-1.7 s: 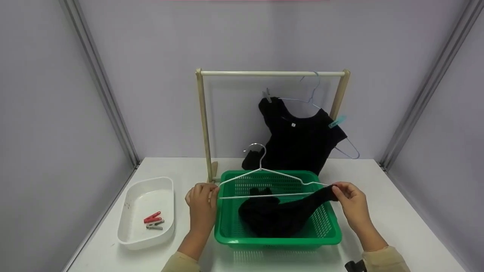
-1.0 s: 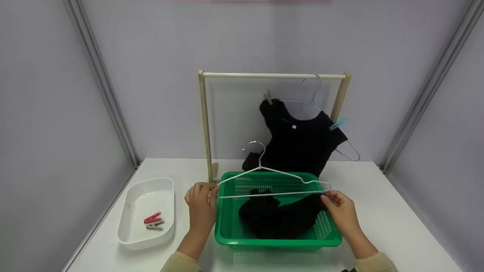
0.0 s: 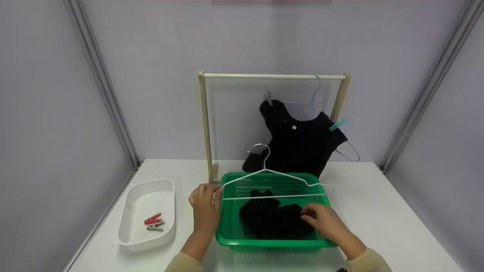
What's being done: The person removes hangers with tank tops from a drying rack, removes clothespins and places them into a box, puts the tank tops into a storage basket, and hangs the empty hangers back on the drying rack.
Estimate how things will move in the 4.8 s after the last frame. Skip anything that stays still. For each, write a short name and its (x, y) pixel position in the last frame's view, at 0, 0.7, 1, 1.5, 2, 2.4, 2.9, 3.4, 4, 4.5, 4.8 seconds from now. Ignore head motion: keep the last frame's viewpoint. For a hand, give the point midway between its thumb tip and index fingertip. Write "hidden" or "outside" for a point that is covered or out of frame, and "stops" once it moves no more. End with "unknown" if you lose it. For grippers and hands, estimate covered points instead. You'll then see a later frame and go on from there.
white wire hanger: (266, 183) (267, 184) (268, 185) (268, 185) (269, 186) (270, 187) (270, 187) (272, 186) (275, 184) (276, 180) (277, 179)
left hand: (221, 189) (222, 190) (223, 190) (223, 191) (224, 192) (225, 193) (226, 192) (228, 191) (227, 187) (227, 195) (231, 200)
right hand: (300, 216) (298, 225) (303, 221) (313, 206) (324, 190) (320, 192) (321, 193) (324, 191) (327, 189) stops

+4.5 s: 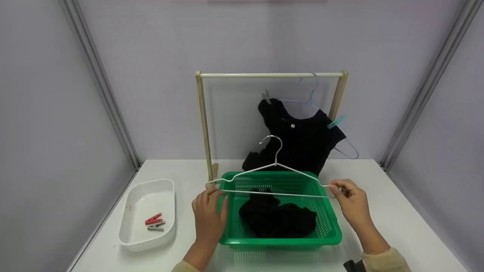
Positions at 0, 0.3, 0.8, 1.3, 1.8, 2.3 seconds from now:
white wire hanger: (275, 178) (275, 178) (275, 179) (275, 170) (263, 151) hidden
left hand: (226, 194) (230, 200) (225, 205) (222, 206) (221, 207) unknown
right hand: (329, 185) (329, 185) (330, 186) (330, 179) (318, 157) unknown

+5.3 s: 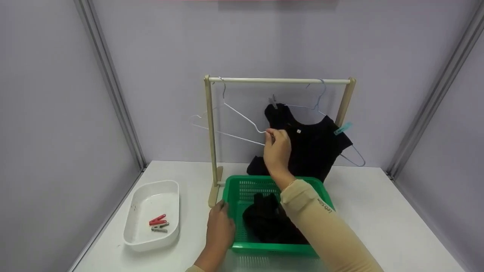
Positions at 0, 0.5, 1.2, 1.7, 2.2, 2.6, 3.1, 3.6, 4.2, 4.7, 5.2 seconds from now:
right hand: (265, 132) (259, 139) (256, 149) (257, 155) (265, 158) (279, 158) (309, 146) (336, 136) (348, 137) stops

